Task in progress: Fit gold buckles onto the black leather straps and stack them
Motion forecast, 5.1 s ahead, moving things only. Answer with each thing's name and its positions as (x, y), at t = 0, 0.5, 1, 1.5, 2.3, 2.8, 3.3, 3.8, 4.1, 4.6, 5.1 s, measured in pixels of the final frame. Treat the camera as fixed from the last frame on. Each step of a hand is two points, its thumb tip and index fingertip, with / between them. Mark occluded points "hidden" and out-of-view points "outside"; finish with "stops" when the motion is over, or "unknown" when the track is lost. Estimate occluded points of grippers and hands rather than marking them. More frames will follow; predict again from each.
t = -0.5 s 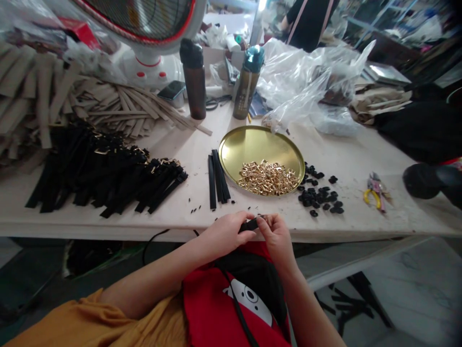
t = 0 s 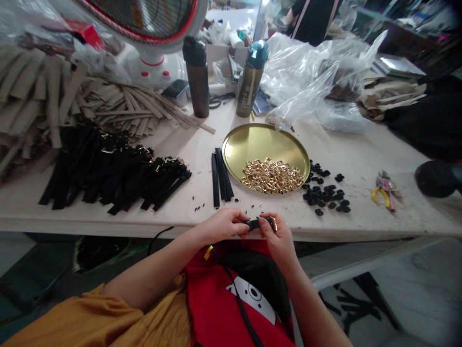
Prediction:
black leather strap: (253, 224) (250, 230) (188, 177) (192, 191) stops
black leather strap: hidden hidden (211, 184) (207, 199) (231, 227) (248, 226) (253, 222) (244, 243) (243, 239) (258, 223) (254, 210)
gold buckle: (274, 224) (228, 195) (193, 173) (196, 169) stops
small black leather loop: hidden hidden hidden hidden (318, 209) (298, 210) (294, 212) stops
small black leather loop: hidden hidden hidden hidden hidden hidden (315, 201) (310, 214) (281, 219) (270, 219) hidden
left hand: (249, 229)/(251, 227) (252, 237)/(252, 230) (190, 189)/(191, 182) (213, 176)/(211, 169) (249, 214)/(253, 212) (265, 218)/(266, 222) (266, 217)/(265, 223) (262, 233)/(269, 232) (259, 232)/(267, 233) (254, 225)/(251, 235) (252, 211)/(250, 220)
right hand: (261, 220)/(261, 218) (260, 227)/(250, 222) (250, 214)/(249, 206) (260, 210)/(258, 206) (319, 211)/(320, 207) (299, 212)/(297, 208) (315, 204)/(314, 202) (309, 212)/(308, 206) (281, 220)/(281, 221) (275, 217)/(273, 213) (269, 205)/(269, 198)

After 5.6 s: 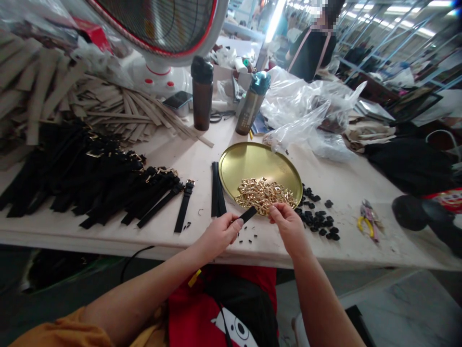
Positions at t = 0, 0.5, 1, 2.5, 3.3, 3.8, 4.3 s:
black leather strap: (244, 218) (243, 237) (237, 245) (251, 255) (256, 243) (249, 251) (240, 252)
gold buckle: (272, 210) (248, 244) (244, 243) hidden hidden (253, 254) hidden
small black leather loop: (288, 237) (288, 237) (288, 237) (288, 237) (265, 241) (254, 251) (249, 255)
left hand: (243, 221)/(241, 228) (244, 247)/(246, 242) (241, 253)/(242, 258) (254, 263)/(254, 261) (257, 247)/(254, 254) (252, 259)/(255, 250) (245, 255)/(240, 251)
right hand: (271, 208)/(270, 210) (242, 245)/(241, 234) (250, 243)/(250, 230) (284, 250)/(279, 244) (272, 240)/(270, 244) (260, 252)/(258, 251) (256, 254)/(245, 259)

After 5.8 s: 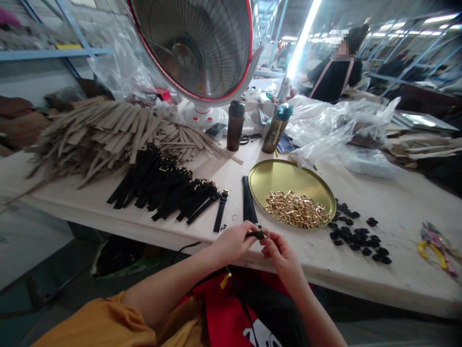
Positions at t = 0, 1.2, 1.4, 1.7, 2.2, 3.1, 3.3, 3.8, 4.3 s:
black leather strap: (254, 234) (224, 195) stops
black leather strap: hidden hidden hidden hidden (248, 208) (276, 268) (283, 275) (282, 235) (291, 287)
left hand: (253, 236)/(255, 230) (254, 202)/(253, 191) (255, 202)/(254, 191) (256, 204)/(255, 194) (252, 219)/(254, 208) (289, 261)/(284, 259) (295, 262)/(290, 260) (285, 234)/(283, 230) (316, 278)/(321, 285)
right hand: (269, 241)/(266, 236) (341, 197)/(332, 191) (343, 208)/(332, 202) (334, 225)/(336, 215) (342, 236)/(341, 230) (300, 236)/(303, 243) (300, 235)/(304, 244) (316, 265)/(314, 272) (330, 274)/(325, 261)

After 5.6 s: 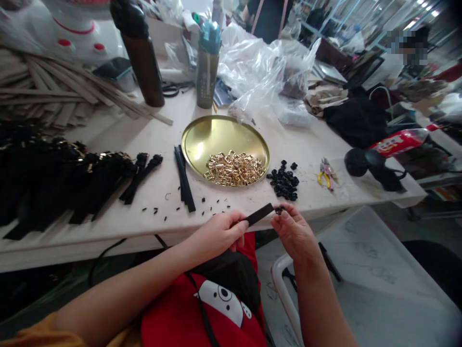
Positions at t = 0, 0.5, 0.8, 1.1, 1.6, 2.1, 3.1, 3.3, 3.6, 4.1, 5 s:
black leather strap: (254, 218) (242, 229) (238, 234) (237, 238) (231, 240) (223, 206) (210, 215) (213, 227) (219, 226) (220, 226) (225, 222)
gold buckle: hidden hidden hidden hidden hidden (239, 180) (223, 220) (226, 218) (215, 225) (217, 237) hidden
small black leather loop: (279, 210) (255, 229) (253, 227) (243, 236) (241, 236) hidden hidden hidden hidden hidden hidden
left hand: (249, 225)/(248, 235) (235, 239)/(234, 249) (228, 243)/(225, 257) (232, 244)/(227, 256) (229, 245)/(235, 229) (219, 210)/(223, 213) (206, 223)/(210, 229) (207, 235)/(212, 234) (214, 236)/(216, 239) (217, 235)/(215, 244) (224, 223)/(223, 231)
right hand: (283, 213)/(284, 206) (256, 229)/(257, 225) (256, 229)/(256, 222) (244, 239)/(246, 231) (240, 236)/(242, 232) (240, 180)/(241, 181) (226, 221)/(227, 210) (229, 219)/(230, 210) (216, 230)/(218, 226) (223, 225)/(223, 234) (277, 200)/(275, 196)

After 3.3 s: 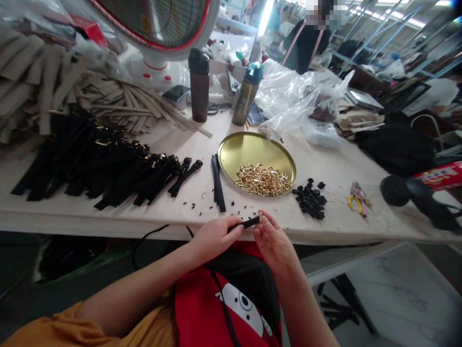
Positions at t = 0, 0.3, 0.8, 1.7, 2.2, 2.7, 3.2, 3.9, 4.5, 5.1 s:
black leather strap: (248, 224) (253, 224) (253, 225) (257, 222) (256, 217) (257, 217) (251, 222) (252, 217) (260, 210) (247, 225)
gold buckle: (260, 218) (249, 223) (249, 233) hidden hidden hidden hidden hidden hidden hidden
small black leather loop: hidden hidden hidden hidden hidden hidden hidden (316, 183) (280, 199) (259, 222)
left hand: (243, 228)/(246, 231) (249, 231)/(249, 234) (250, 231)/(247, 239) (257, 222)/(254, 230) (257, 217)/(253, 224) (257, 218)/(253, 226) (252, 222)/(248, 229) (253, 216)/(248, 226) (257, 214)/(256, 218) (246, 229)/(246, 228)
right hand: (263, 219)/(263, 212) (251, 227)/(251, 224) (256, 224)/(254, 233) (307, 211)/(304, 209) (296, 201)/(297, 204) (300, 184)/(299, 184) (294, 192)/(292, 191) (317, 183)/(316, 184) (285, 198)/(283, 199) (264, 225)/(263, 224)

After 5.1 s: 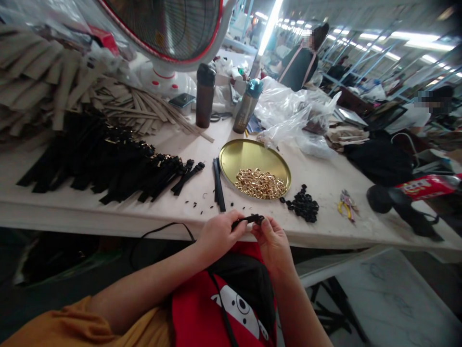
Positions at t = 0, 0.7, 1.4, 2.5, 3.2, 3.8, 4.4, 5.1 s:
black leather strap: (247, 221) (247, 227) (243, 238) (242, 238) (246, 244) (244, 246) (243, 254) (242, 253)
gold buckle: hidden hidden (250, 239) (259, 237) (263, 243) (261, 246) (261, 255) (260, 255)
small black leather loop: (258, 219) (252, 227) hidden hidden hidden hidden hidden hidden
left hand: (246, 224)/(246, 224) (250, 230)/(251, 233) (246, 239)/(240, 233) (241, 241)/(241, 241) (241, 246)/(247, 244) (242, 247)/(243, 244) (241, 254)/(248, 249) (240, 259)/(234, 265)
right hand: (263, 220)/(262, 221) (257, 224)/(254, 225) (251, 240)/(245, 234) (250, 235)/(252, 233) (253, 240)/(256, 239) (250, 242)/(251, 241) (248, 251)/(246, 247) (248, 248)/(245, 246)

